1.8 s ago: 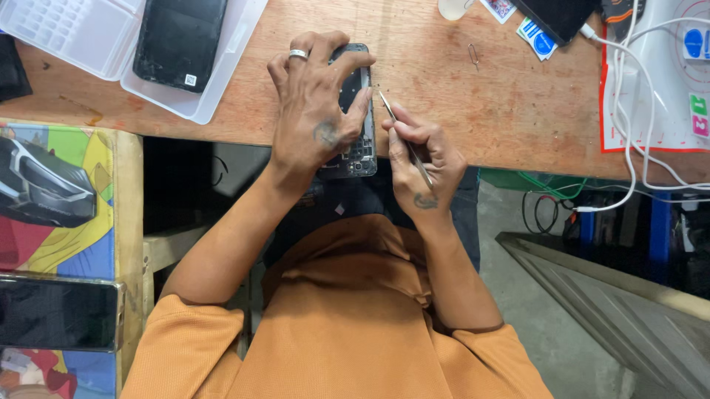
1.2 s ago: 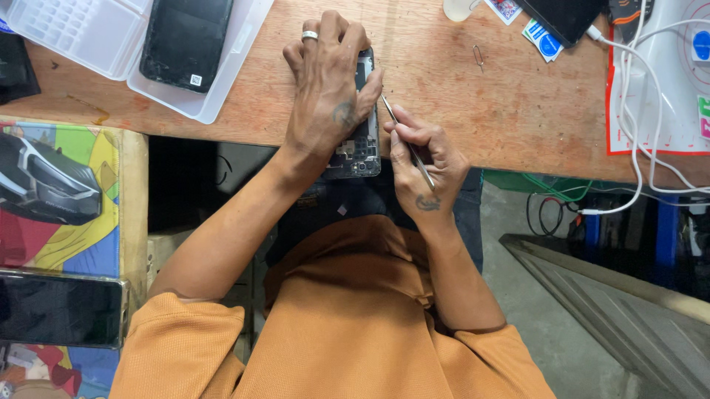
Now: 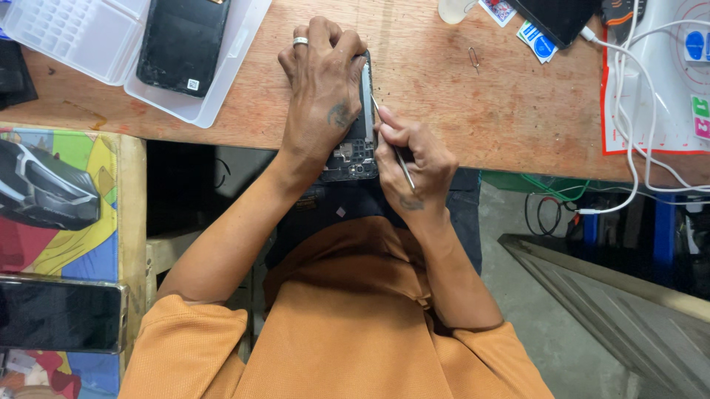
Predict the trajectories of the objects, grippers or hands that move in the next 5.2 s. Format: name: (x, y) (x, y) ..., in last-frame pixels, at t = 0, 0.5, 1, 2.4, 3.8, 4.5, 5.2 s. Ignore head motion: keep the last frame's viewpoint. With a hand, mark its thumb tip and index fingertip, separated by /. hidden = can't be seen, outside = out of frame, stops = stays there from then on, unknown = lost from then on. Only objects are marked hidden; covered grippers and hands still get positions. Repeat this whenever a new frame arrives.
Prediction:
metal tweezers: (394, 144) (392, 136) (393, 140) (389, 123) (387, 111) (417, 128) (399, 132)
left hand: (365, 60)/(361, 54) (365, 58)/(361, 52) (365, 57)/(363, 51) (359, 57)/(360, 52) (359, 58)/(359, 50) (375, 73)/(374, 70) (370, 64)/(369, 48)
right hand: (383, 131)/(386, 130) (381, 127)/(385, 124) (383, 127)/(386, 131) (379, 114)/(383, 112) (378, 96)/(380, 96) (404, 116)/(408, 115) (384, 117)/(388, 119)

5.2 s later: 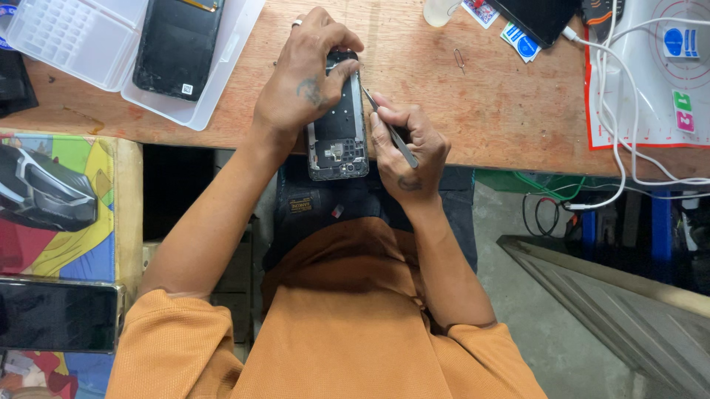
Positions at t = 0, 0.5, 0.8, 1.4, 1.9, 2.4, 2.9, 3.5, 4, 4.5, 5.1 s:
metal tweezers: (390, 129) (377, 115) (381, 137) (377, 123) (384, 130) (377, 121) (372, 112) (380, 125) (382, 130) (383, 130) (378, 117)
right hand: (375, 114)/(379, 116) (366, 102)/(372, 102) (369, 124)/(376, 126) (366, 110)/(374, 112) (373, 116)/(380, 122) (368, 107)/(375, 110) (365, 100)/(372, 103) (370, 112)/(378, 116) (373, 118)/(381, 121) (374, 114)/(381, 120) (370, 102)/(376, 104)

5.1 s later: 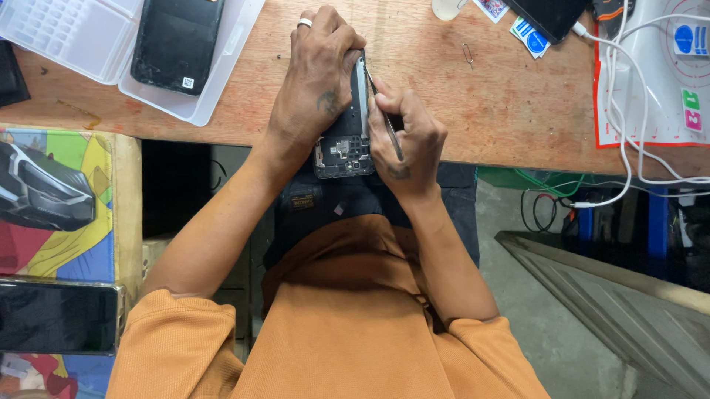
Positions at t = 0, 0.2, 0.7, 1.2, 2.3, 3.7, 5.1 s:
metal tweezers: (384, 115) (394, 123) (386, 121) (384, 117) (383, 128) (402, 110) (390, 118)
left hand: (363, 47)/(368, 41) (359, 49)/(366, 43) (360, 52)/(365, 47) (359, 54)/(364, 48) (360, 54)/(365, 51) (353, 80)/(353, 47) (353, 75)/(352, 57)
right hand: (376, 100)/(382, 102) (380, 103)/(387, 108) (377, 106)/(383, 109) (375, 103)/(382, 109) (376, 113)/(382, 119) (393, 80)/(386, 47) (388, 118)/(363, 84)

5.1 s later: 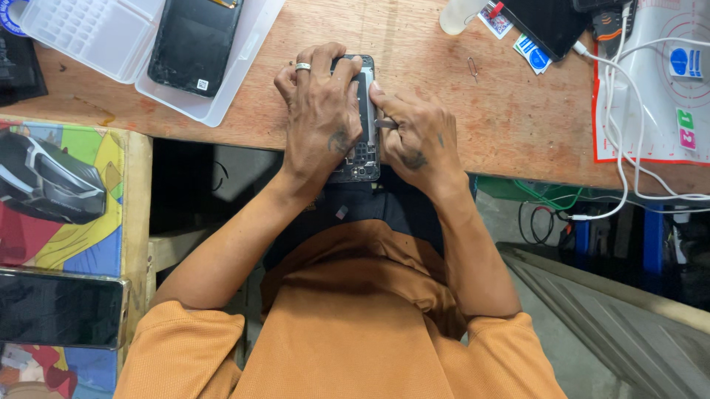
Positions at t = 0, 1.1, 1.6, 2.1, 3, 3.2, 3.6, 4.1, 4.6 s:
opened phone chassis: (352, 117) (351, 117) (350, 113) (348, 114) (343, 114) (344, 113) (317, 84) (303, 73) (279, 51)
metal tweezers: (397, 123) (394, 136) (389, 104) (396, 165) (441, 107) (432, 106) (394, 127) (375, 192) (333, 158)
left hand: (362, 80)/(361, 62) (357, 86)/(362, 58) (355, 84)/(360, 54) (350, 79)/(356, 55) (339, 81)/(334, 55) (379, 199)/(365, 118) (303, 130)/(317, 78) (302, 105)/(294, 66) (268, 95)/(263, 53)
right hand: (396, 123)/(371, 89) (390, 138)/(375, 90) (382, 113)/(370, 65) (389, 158)/(370, 115) (443, 97)/(413, 63) (433, 108)/(407, 60) (374, 110)/(381, 53) (345, 181)/(329, 146) (316, 161)/(293, 151)

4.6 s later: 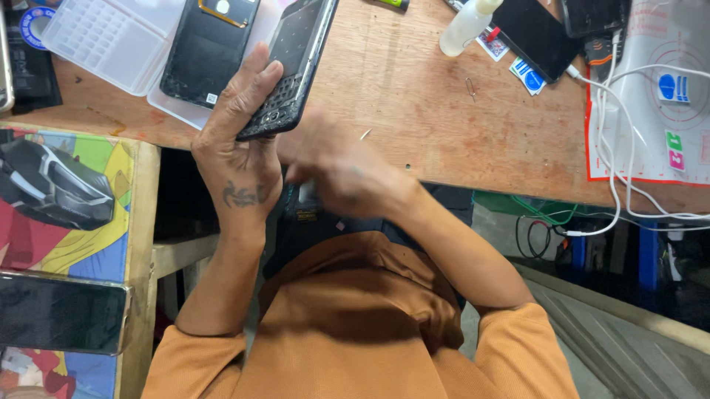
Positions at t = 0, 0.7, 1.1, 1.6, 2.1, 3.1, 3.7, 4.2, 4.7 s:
opened phone chassis: (291, 61) (263, 57) (355, 107) (356, 115) (354, 113) (352, 111) (355, 109) stops
metal tweezers: (336, 166) (334, 230) (492, 149) (403, 150) (433, 176) (445, 185) (419, 199) (412, 192) (407, 200)
left hand: (278, 103)/(276, 63) (253, 96)/(258, 63) (327, 152)/(360, 117) (360, 184)/(364, 126) (368, 181)/(363, 137) (374, 176)/(362, 144) (372, 113)/(364, 75) stops
right hand: (320, 168)/(297, 159) (313, 238)/(270, 214) (549, 135)/(461, 126) (391, 155)/(389, 125) (414, 174)/(404, 166) (444, 195)/(443, 147) (403, 179)/(418, 187) (402, 176)/(415, 187) (395, 180)/(407, 188)

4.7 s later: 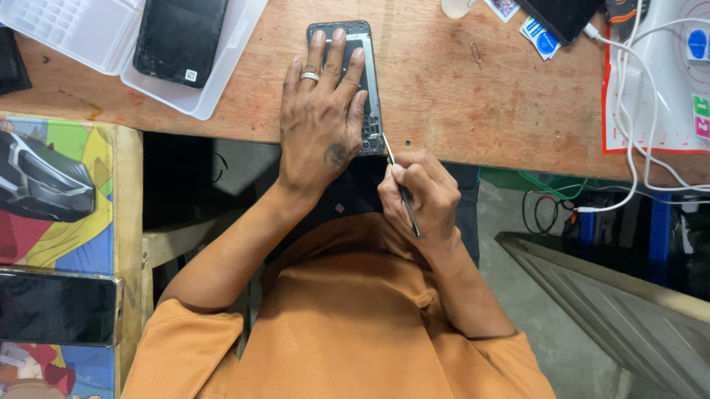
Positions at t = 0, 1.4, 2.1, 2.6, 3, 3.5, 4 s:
opened phone chassis: (346, 88) (343, 86) (343, 85) (347, 83) (345, 86) (352, 87) (349, 112)
metal tweezers: (402, 186) (404, 181) (400, 180) (422, 172) (437, 155) (433, 148) (416, 109)
left hand: (361, 94)/(356, 53) (362, 97)/(355, 53) (361, 94)/(354, 48) (364, 96)/(357, 51) (391, 128)/(372, 76) (383, 84)/(351, 26) (386, 117)/(345, 42)
right hand: (389, 166)/(401, 175) (386, 159)/(397, 163) (384, 161)/(392, 162) (399, 150)/(401, 149) (418, 140)/(424, 131) (412, 130)/(419, 112) (393, 91)/(397, 77)

